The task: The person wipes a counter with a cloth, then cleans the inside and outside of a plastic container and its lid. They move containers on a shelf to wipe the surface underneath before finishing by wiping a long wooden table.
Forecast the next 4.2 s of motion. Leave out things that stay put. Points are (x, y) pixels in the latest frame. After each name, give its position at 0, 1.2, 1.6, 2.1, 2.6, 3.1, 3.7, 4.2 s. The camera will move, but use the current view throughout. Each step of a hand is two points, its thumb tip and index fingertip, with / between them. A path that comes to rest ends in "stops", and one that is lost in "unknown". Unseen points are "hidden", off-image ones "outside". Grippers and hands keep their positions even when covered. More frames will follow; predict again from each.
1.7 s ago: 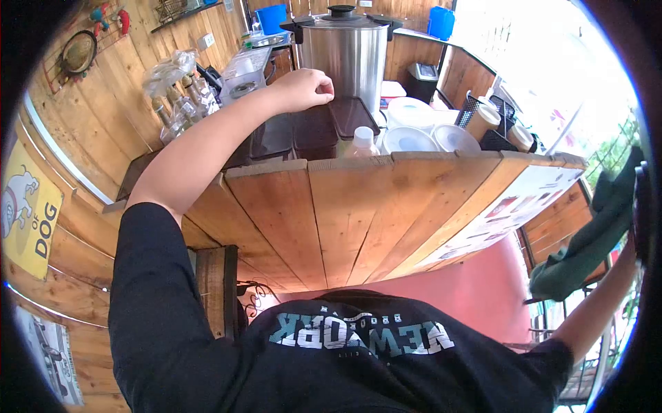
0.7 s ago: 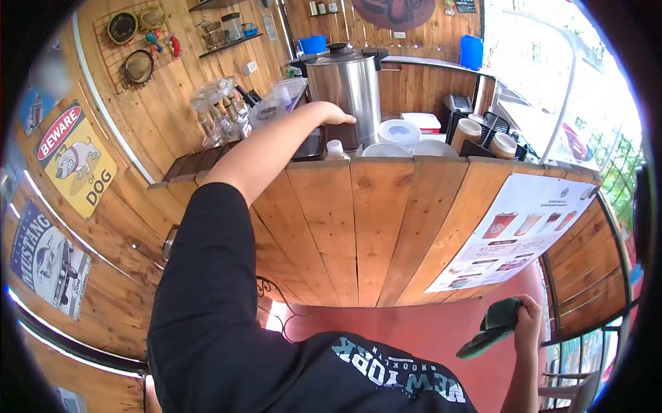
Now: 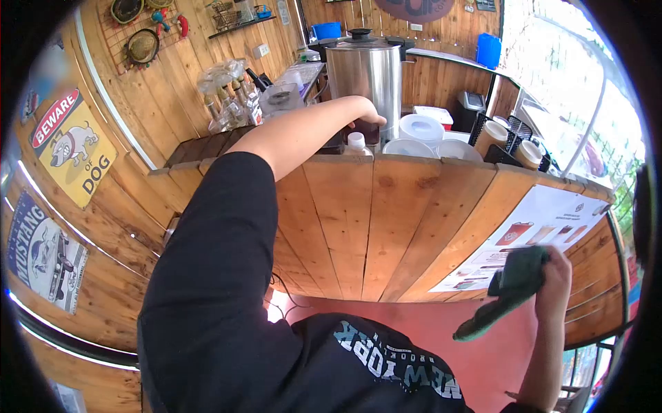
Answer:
green cloth: (509, 287) (424, 158) (418, 153) (439, 161) (483, 157) (497, 351) (535, 405) (558, 381)
left hand: (386, 126)/(362, 118) (347, 128)/(348, 114) (341, 127)/(340, 113) (345, 127)/(341, 114) (345, 129)/(345, 116) (378, 57)/(382, 60) (534, 391)/(543, 382) (580, 370)/(580, 369)
right hand: (544, 266)/(533, 253) (369, 135)/(350, 135) (373, 124)/(353, 130) (398, 120)/(388, 129) (538, 94)/(517, 75) (524, 342)/(528, 334) (548, 401)/(549, 398) (535, 399)/(538, 395)

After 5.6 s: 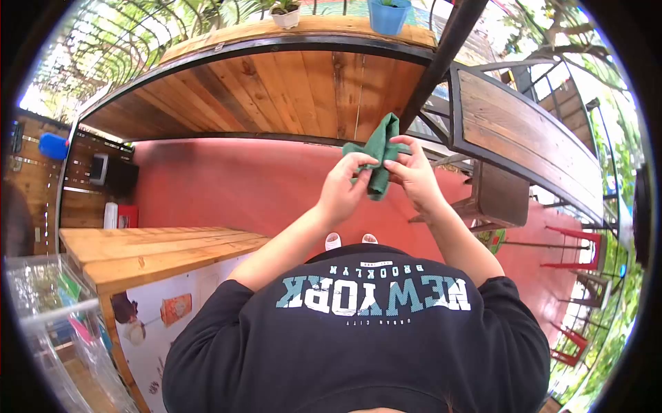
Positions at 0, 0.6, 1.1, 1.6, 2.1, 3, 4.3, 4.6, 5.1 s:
green cloth: (379, 153) (384, 173) (514, 134) (520, 144) (519, 128) (489, 128) (478, 92) (536, 119) (543, 152)
left hand: (370, 169)/(372, 160) (370, 132)/(376, 128) (504, 88)/(509, 81) (493, 156)/(500, 153) (491, 117)/(492, 107) (389, 142)/(393, 141) (450, 120)/(450, 113) (470, 115)/(462, 98) (465, 109)/(455, 100)
right hand: (387, 162)/(392, 142) (427, 198)/(436, 188) (551, 145)/(552, 134) (539, 177)/(536, 170) (527, 155)/(525, 140) (476, 125)/(471, 108) (464, 86)/(463, 71) (526, 107)/(530, 98) (534, 150)/(536, 138)

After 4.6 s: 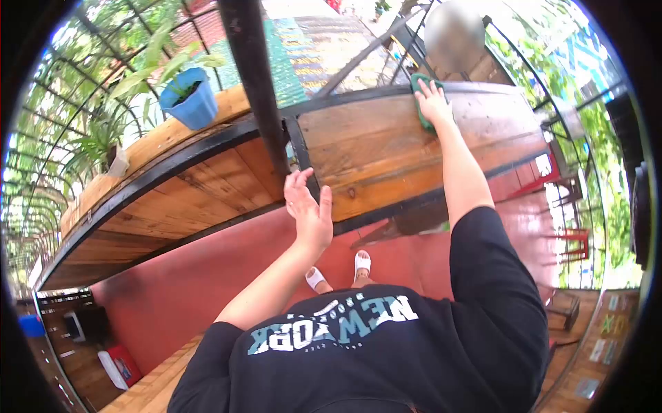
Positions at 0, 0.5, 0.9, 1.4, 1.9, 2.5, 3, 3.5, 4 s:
green cloth: (426, 100) (448, 153) (413, 124) (481, 104) (512, 103) (534, 138) (524, 147) (524, 101) (547, 156)
left hand: (326, 190)/(308, 171) (316, 186)/(302, 175) (303, 188)/(285, 180) (308, 191)/(282, 190) (305, 189)/(282, 188) (310, 186)/(281, 187) (435, 165)/(418, 155) (514, 138)/(506, 131) (502, 137)/(491, 132)
right hand: (408, 94)/(410, 78) (435, 159)/(433, 140) (402, 138)/(391, 118) (472, 105)/(465, 89) (503, 97)/(505, 87) (526, 128)/(530, 121) (519, 148)/(516, 132) (522, 100)/(519, 89) (549, 148)/(544, 144)

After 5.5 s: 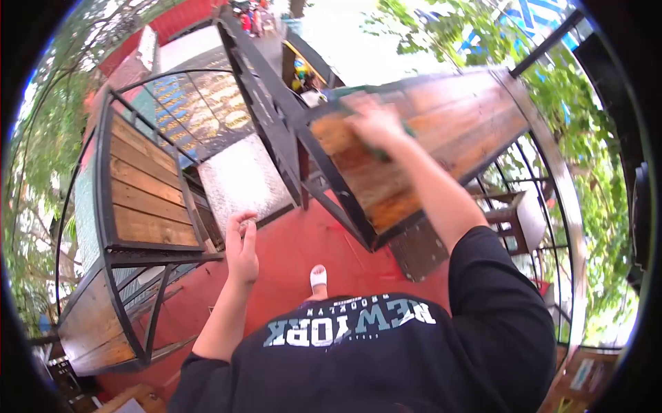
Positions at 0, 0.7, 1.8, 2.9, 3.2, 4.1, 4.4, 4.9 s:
green cloth: (372, 120) (404, 186) (420, 110) (481, 79) (485, 80) (533, 119) (518, 96) (510, 83)
left hand: (253, 228)/(254, 217) (337, 190)/(325, 180) (361, 184)/(340, 177) (450, 153)/(429, 142) (445, 150)/(428, 140) (442, 152)/(428, 143) (492, 117)/(487, 107) (492, 109)/(484, 101)
right hand: (349, 122)/(348, 99) (401, 212)/(390, 187) (416, 125)/(401, 109) (482, 83)/(474, 71) (480, 81)/(475, 70) (530, 122)/(528, 110) (515, 99)/(510, 88) (507, 88)/(502, 78)

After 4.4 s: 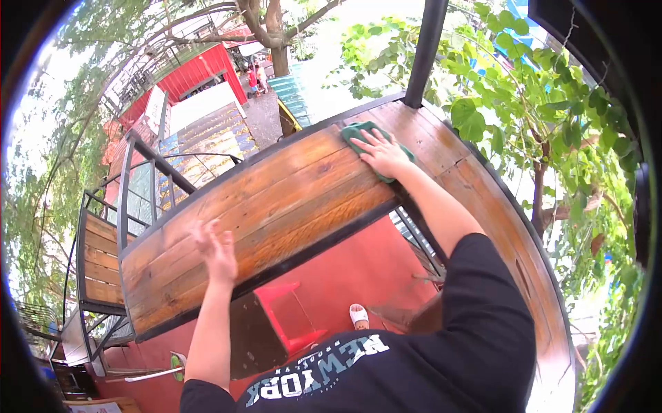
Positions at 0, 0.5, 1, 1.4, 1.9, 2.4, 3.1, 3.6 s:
green cloth: (374, 147) (363, 129) (432, 130) (434, 130) (442, 220) (456, 165) (543, 289) (506, 295)
left hand: (228, 235)/(216, 225) (251, 215)/(237, 209) (250, 216)/(235, 210) (248, 215)/(236, 210) (249, 216)/(237, 210) (247, 216)/(235, 212) (251, 214)/(238, 210) (253, 209)/(236, 205)
right hand: (363, 156)/(354, 139) (352, 142)/(342, 129) (418, 135)/(419, 120) (420, 129)/(425, 116) (424, 232)/(425, 201) (442, 156)/(449, 141) (549, 271)/(559, 275) (498, 288)/(508, 271)

